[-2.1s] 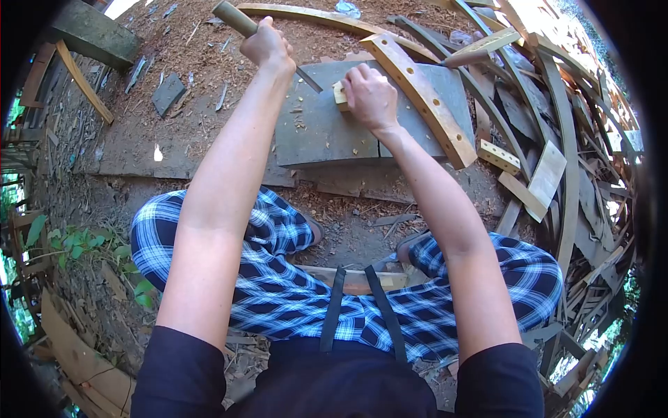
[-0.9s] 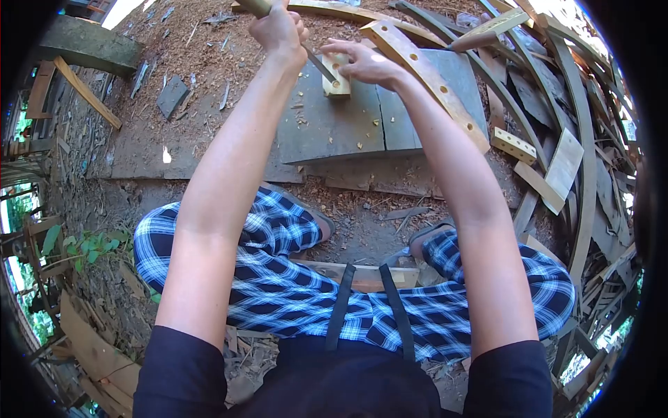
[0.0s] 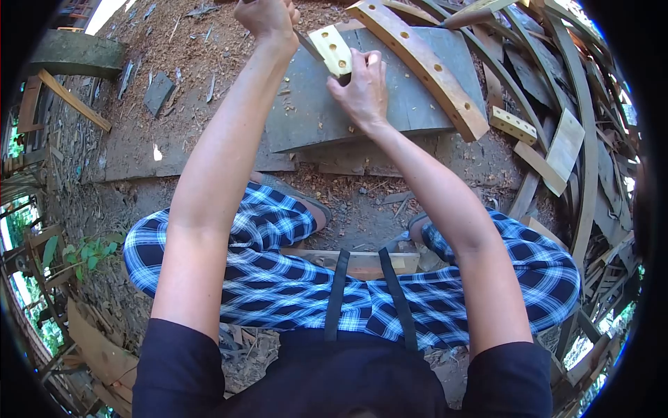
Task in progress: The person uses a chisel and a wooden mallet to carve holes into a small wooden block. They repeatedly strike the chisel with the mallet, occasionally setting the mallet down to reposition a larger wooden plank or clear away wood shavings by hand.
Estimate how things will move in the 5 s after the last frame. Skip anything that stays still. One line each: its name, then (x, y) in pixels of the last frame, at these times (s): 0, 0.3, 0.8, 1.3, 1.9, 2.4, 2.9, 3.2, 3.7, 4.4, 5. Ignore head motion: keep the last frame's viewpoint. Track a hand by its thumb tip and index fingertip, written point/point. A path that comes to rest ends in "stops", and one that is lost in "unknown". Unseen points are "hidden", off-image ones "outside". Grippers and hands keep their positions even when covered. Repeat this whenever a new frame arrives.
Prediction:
wooden-handled chisel: (273, 13) (288, 17) (299, 14) (302, 18) (302, 7) (316, 5) (320, 4) (312, 10) (300, 16) (270, 21) (241, 18)
long curved wooden plank with holes (mallet): (426, 66) (426, 66) (426, 66) (426, 66) (410, 49) hidden (421, 61) (427, 66) stops
left hand: outside outside/(283, 0) outside outside outside outside outside outside outside outside/(262, 3) outside
right hand: (330, 79)/(354, 51) (333, 81)/(355, 52) (335, 83)/(354, 52) (336, 85)/(355, 52) (425, 89)/(446, 65) unknown

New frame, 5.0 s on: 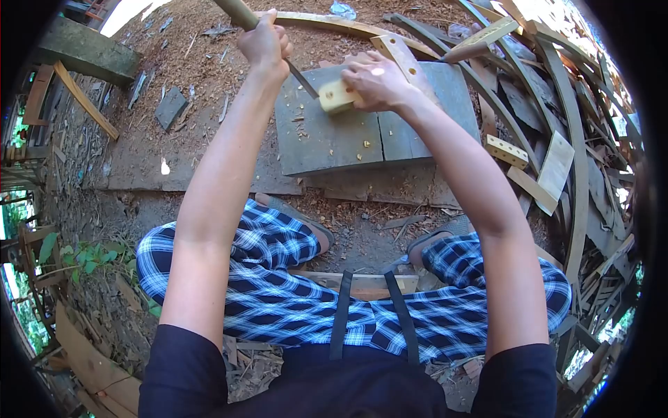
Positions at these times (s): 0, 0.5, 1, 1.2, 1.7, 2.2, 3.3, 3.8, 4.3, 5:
wooden-handled chisel: (267, 44) (300, 32) (313, 36) (329, 35) (321, 27) (331, 32) (303, 47) (279, 60) (270, 40) (320, 30)
small pale wooden block with holes: (342, 94) (353, 100) (354, 100) (353, 99) (355, 106) (355, 106) (351, 102) (351, 103) (360, 102) (360, 93)
long curved wooden plank with holes (mallet): (420, 86) (420, 86) (420, 86) (420, 86) (424, 75) outside (433, 99) stops
left hand: (276, 10)/(266, 25) (297, 0)/(293, 13) (320, 2)/(316, 15) (341, 2)/(339, 18) (336, 3)/(336, 16) (347, 9)/(347, 21) (309, 20)/(302, 28) (289, 31)/(280, 45) (281, 10)/(274, 25) (337, 3)/(332, 17)
right hand: (357, 100)/(348, 83) (348, 118)/(368, 96) (348, 118)/(367, 95) (348, 117)/(371, 89) (425, 99)/(435, 88) outside (348, 120)/(363, 91) (348, 114)/(362, 89) (367, 112)/(359, 87) (374, 96)/(350, 75)

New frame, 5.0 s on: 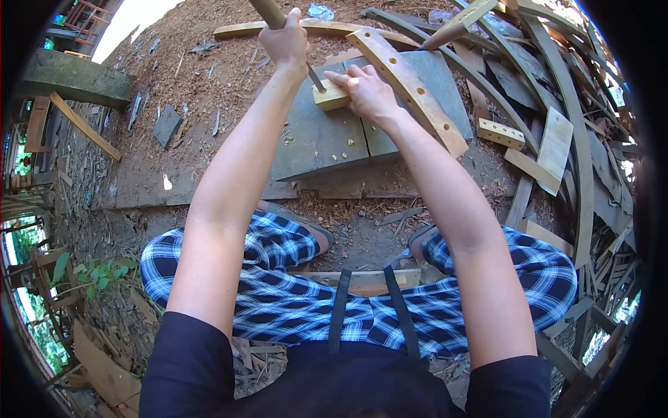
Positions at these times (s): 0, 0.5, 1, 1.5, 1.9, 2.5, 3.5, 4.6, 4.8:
wooden-handled chisel: (287, 38) (287, 37) (280, 48) (300, 43) (303, 43) (297, 43) (252, 81) (266, 58) (263, 60)
small pale wooden block with holes: (336, 93) (337, 95) (342, 98) (342, 98) (342, 98) (339, 99) (337, 97) (329, 111) (328, 110)
long curved wooden plank with holes (mallet): (412, 90) (412, 90) (408, 84) outside (407, 59) (407, 87) stops
left hand: (300, 8)/(296, 23) (301, 10)/(294, 25) (285, 21)/(286, 38) (315, 20)/(317, 30) (317, 19)/(317, 32) (310, 17)/(307, 31) (239, 62)/(242, 68) (249, 26)/(263, 39) (244, 28)/(259, 42)
right hand: (354, 93)/(327, 76) (352, 103)/(334, 68) (411, 108)/(426, 90) outside (403, 84)/(423, 47) (341, 115)/(338, 82) (329, 116)/(354, 81) (318, 131)/(344, 87) (318, 130)/(344, 87)

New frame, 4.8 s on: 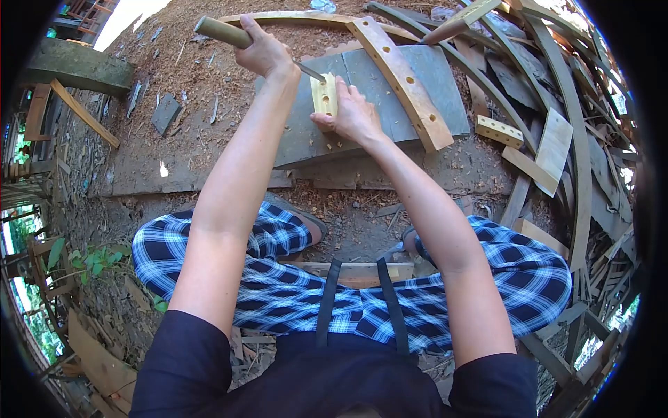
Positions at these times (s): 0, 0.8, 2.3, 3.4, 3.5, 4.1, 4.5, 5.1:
wooden-handled chisel: (261, 48) (280, 43) (274, 47) (250, 56) (243, 51) (242, 44) (277, 36) (268, 43)
small pale wooden block with holes: (325, 99) (327, 102) (327, 102) (321, 103) (317, 100) (333, 91) (327, 88) (323, 82)
long curved wooden plank with holes (mallet): (405, 82) (405, 82) (382, 76) (389, 79) stops
left hand: (244, 17)/(258, 31) (280, 11)/(283, 22) (269, 20)/(280, 35) (238, 25)/(243, 42) (229, 19)/(235, 36) (229, 10)/(236, 30) outside/(273, 23) (271, 13)/(271, 33)
right hand: (314, 119)/(341, 77) (333, 109)/(359, 74) (393, 102)/(398, 66) (332, 120)/(330, 82) (329, 108)/(330, 85) (343, 108)/(338, 70) (346, 109)/(332, 74) (339, 105)/(335, 72)

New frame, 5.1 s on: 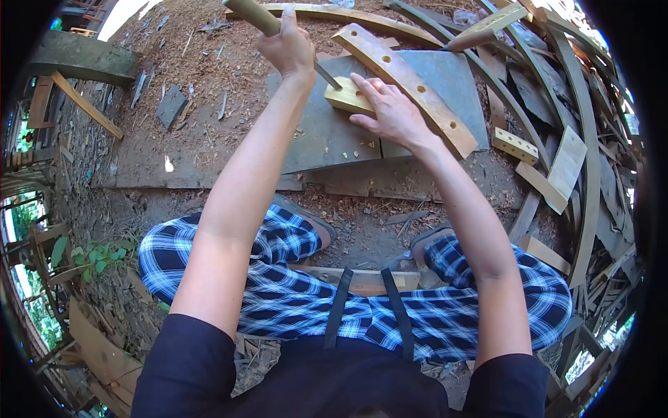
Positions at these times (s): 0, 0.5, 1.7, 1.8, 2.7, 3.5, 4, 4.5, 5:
wooden-handled chisel: (286, 42) (341, 31) (382, 46) (371, 48) (339, 43) (374, 47) (301, 52) (318, 43) (365, 39)
small pale wooden block with holes: (352, 97) (337, 111) (337, 111) (337, 111) (342, 101) (342, 101) (343, 96) (349, 90) (348, 90)
long curved wooden plank with holes (mallet): (410, 85) (413, 84) (516, 62) (462, 60) (428, 88) stops
left hand: (290, 8)/(290, 31) (369, 18)/(352, 31) (404, 62)/(391, 62) (398, 61)/(387, 61) (366, 27)/(343, 37) (404, 53)/(388, 52) (320, 19)/(307, 39) (326, 14)/(319, 33) (392, 23)/(370, 30)
right hand: (359, 112)/(356, 76) (400, 113)/(408, 73) (500, 74)/(532, 26) (459, 85)/(482, 35) (363, 106)/(334, 83) (356, 102)/(334, 87) (357, 81)/(336, 63) (353, 117)/(348, 63) (356, 115)/(347, 66)

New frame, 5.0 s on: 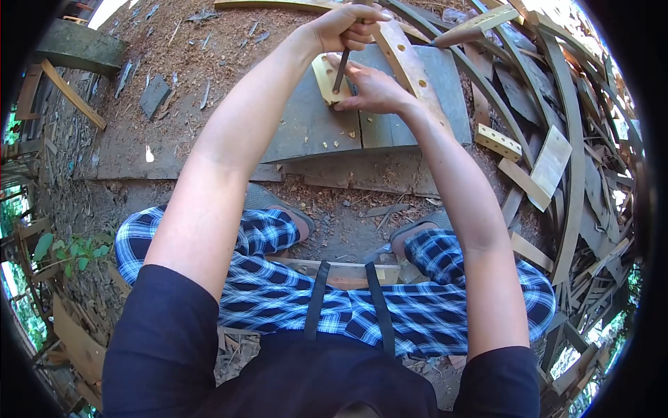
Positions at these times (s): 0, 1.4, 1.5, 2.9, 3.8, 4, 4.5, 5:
wooden-handled chisel: (351, 29) (318, 46) (314, 47) (271, 116) (285, 31) (294, 24) (321, 18) (334, 24)
small pale wooden block with holes: (331, 78) (314, 105) (314, 105) (321, 83) (321, 91) (320, 92) (331, 87) (331, 89)
long curved wooden plank with holes (mallet): (413, 78) (417, 27) (420, 39) (396, 80) stops
left hand: (379, 15)/(356, 21) (335, 23)/(336, 36) (331, 30)/(331, 42) (242, 105)/(256, 110) outside/(291, 21) outside/(303, 15) outside/(331, 13) outside/(337, 17)
right hand: (337, 106)/(331, 57) (400, 57)/outside (400, 52)/(430, 0) (318, 104)/(341, 86) (333, 108)/(329, 76) (332, 108)/(330, 74) (341, 101)/(337, 71) (341, 101)/(340, 76)

